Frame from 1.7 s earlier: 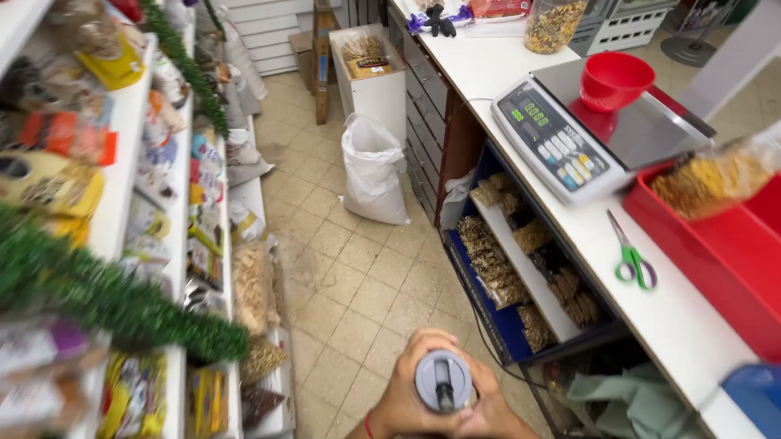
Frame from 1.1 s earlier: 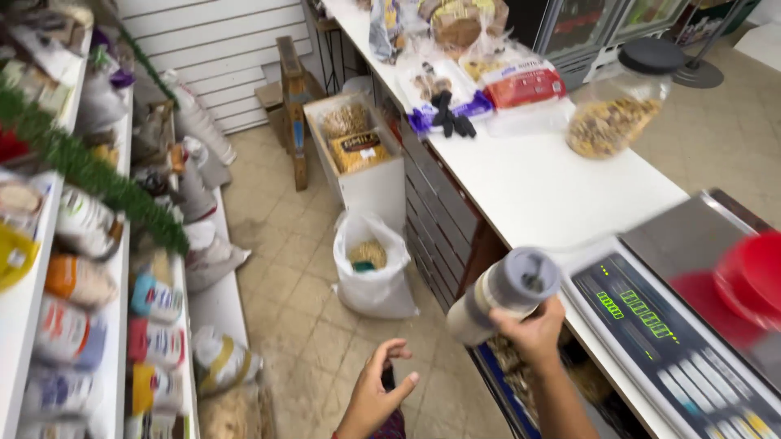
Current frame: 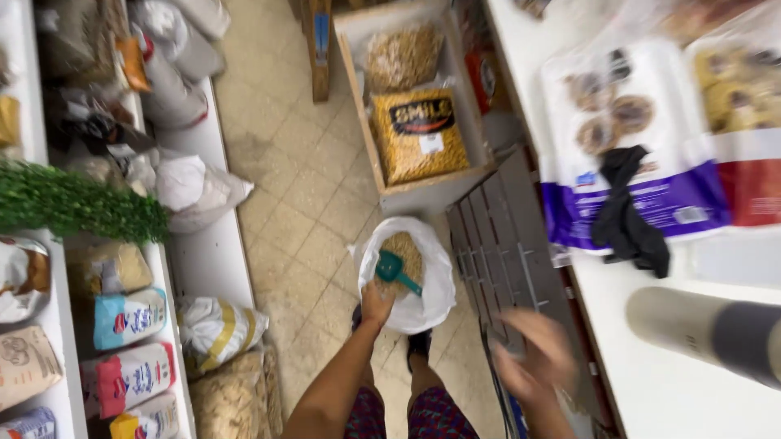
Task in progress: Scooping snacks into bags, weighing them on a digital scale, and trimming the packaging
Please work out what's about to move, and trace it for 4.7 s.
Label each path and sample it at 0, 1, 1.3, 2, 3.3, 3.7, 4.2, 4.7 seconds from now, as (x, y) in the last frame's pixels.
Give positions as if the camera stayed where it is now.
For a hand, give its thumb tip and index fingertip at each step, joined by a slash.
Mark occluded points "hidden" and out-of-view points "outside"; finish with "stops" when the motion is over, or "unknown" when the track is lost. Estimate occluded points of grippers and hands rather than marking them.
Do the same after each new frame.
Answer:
green plastic scoop: (394, 270) (389, 247) (399, 230) (378, 197) stops
left hand: (396, 291)/(376, 276) (375, 262)/(378, 252) (366, 265)/(373, 251) (380, 294)/(397, 268) (370, 272)/(366, 274) (404, 277)/(404, 276) (393, 264)/(396, 246) (387, 277)/(398, 252)
right hand: (523, 349)/(521, 315) (399, 281)/(404, 278) (419, 273)/(416, 263) (434, 265)/(437, 253) (422, 280)/(426, 258) (429, 286)/(427, 287) (440, 261)/(437, 257) (400, 285)/(400, 257)

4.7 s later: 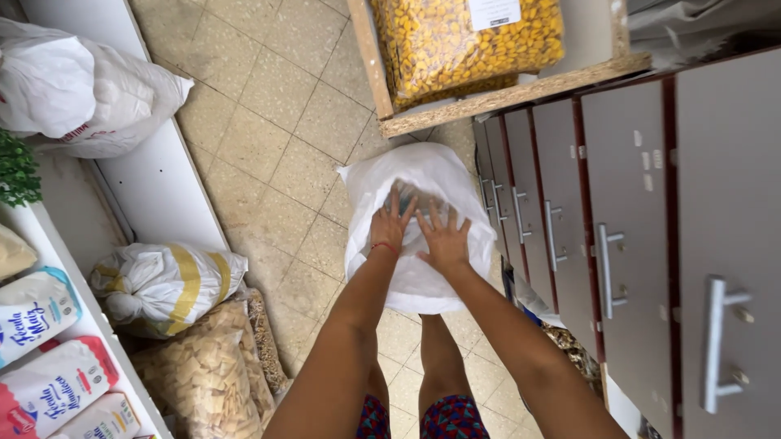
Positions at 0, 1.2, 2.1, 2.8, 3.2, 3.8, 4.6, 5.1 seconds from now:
white woven sack of grain: (417, 226) (412, 224) (415, 229) (408, 224) (412, 232) (416, 224) (414, 235) (405, 235)
left hand: (398, 237)/(413, 200) (405, 246)/(392, 228) (430, 235)/(440, 211) (396, 218)/(394, 218) (408, 219)/(391, 217) (403, 233)/(385, 225) (410, 240)/(411, 241) (382, 236)/(403, 239)
right hand: (418, 254)/(418, 213) (444, 237)/(449, 233) (450, 244)/(452, 234) (438, 230)/(435, 229) (410, 235)/(434, 198) (417, 220)/(421, 205) (415, 260)/(410, 252) (390, 243)/(383, 249)

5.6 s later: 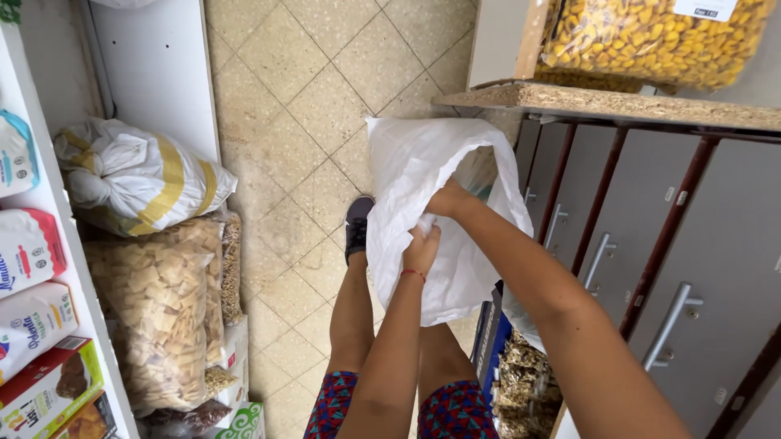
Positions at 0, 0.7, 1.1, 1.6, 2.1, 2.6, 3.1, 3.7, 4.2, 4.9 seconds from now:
white woven sack of grain: (444, 213) (448, 214) (450, 213) (454, 199) (448, 209) (430, 225) (375, 227) (110, 138) (121, 77) (121, 77)
green plastic scoop: hidden hidden hidden hidden hidden (390, 207) (313, 201) hidden hidden hidden
left hand: (437, 222)/(431, 220) (429, 219)/(432, 223) (436, 230)/(434, 224) (424, 222)/(405, 202) (428, 263)/(427, 238) (362, 206)/(364, 202) (289, 177)/(311, 190) (14, 158)/(29, 144) (165, 179)/(171, 179) (121, 255)/(145, 263)
right hand: (402, 206)/(399, 191) (442, 218)/(448, 218) (451, 207)/(451, 213) (501, 163)/(507, 167) (519, 229)/(557, 215) (502, 227)/(509, 226) (441, 260)/(458, 263) (202, 143)/(194, 133) (131, 109)/(137, 94) (253, 73)/(284, 87)

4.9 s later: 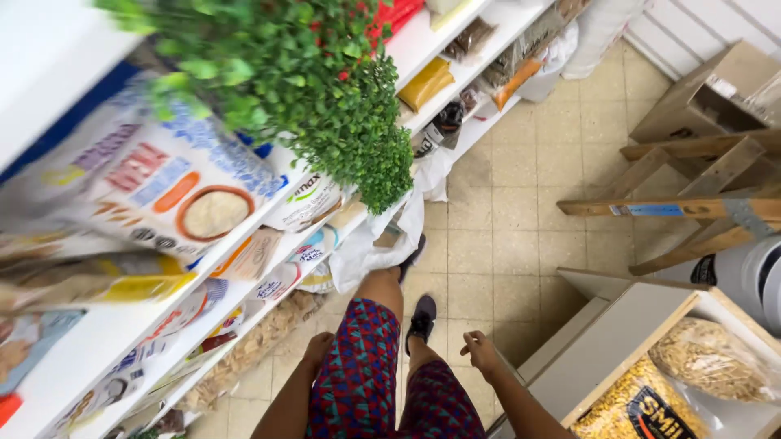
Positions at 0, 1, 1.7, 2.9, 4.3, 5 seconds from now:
wooden box stand holding snack bags: (647, 360) (647, 360) (647, 360) (568, 364) (509, 399) (523, 384)
left hand: (338, 330)/(339, 339) (456, 342)/(447, 337) outside outside outside outside
right hand: (464, 329)/(463, 333) (495, 429)/(491, 431) outside outside outside outside

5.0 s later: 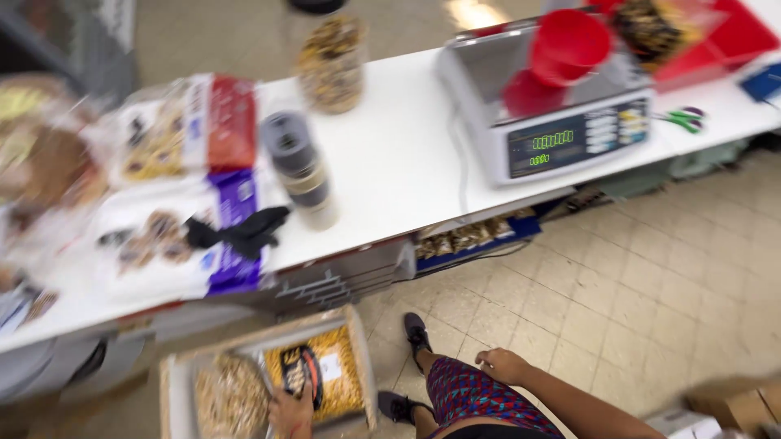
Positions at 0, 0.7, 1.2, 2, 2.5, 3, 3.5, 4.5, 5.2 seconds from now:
small SMILE bag of toasted corn: (653, 27) (653, 27) (651, 17) (657, 32) (660, 32) (662, 26) (671, 15) outside outside
green-handled scissors: (681, 118) (681, 118) (681, 118) (671, 111) (734, 103) (743, 7) (722, 6) outside outside
left hand: (310, 377)/(273, 381) (490, 256)/(479, 252) (599, 178)/(594, 170) outside outside outside outside outside outside
right hand: (481, 364)/(476, 363) (708, 57)/(703, 59) (705, 4)/outside (701, 113)/(692, 99) (760, 109)/(744, 97) (762, 17)/(759, 11) (733, 20)/(737, 7) (698, 5)/outside outside

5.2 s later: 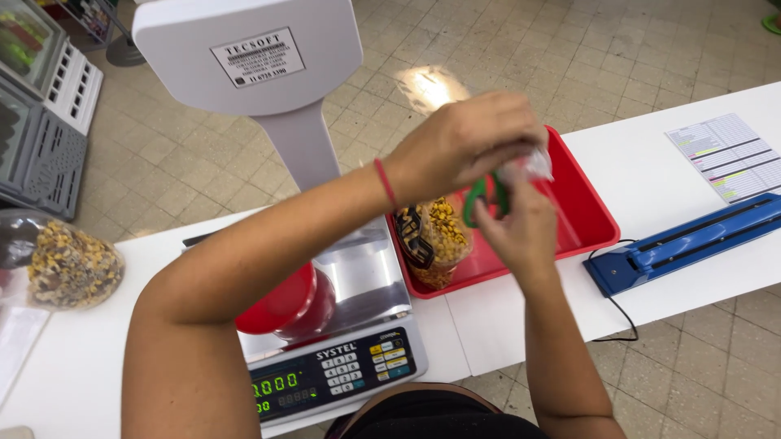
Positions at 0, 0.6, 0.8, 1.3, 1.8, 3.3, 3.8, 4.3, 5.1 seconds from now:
small SMILE bag of toasted corn: (432, 234) (432, 234) (432, 234) (448, 224) (444, 224) outside outside outside outside
green-handled scissors: (484, 195) (546, 317) (526, 317) (517, 316) (517, 316) hidden hidden hidden hidden
small clear plastic scrap: (532, 163) (488, 317) (487, 306) (487, 306) (487, 306) hidden hidden hidden hidden
left hand: (530, 152)/(538, 154) (468, 337)/(471, 313) (471, 311)/(471, 292) (450, 210)/(445, 203) (435, 220)/(440, 185) outside outside outside outside
right hand: (479, 208)/(497, 179) (570, 336)/(546, 309) (557, 328)/(531, 300) (478, 228)/(481, 201) (464, 209)/(464, 201) outside outside outside outside

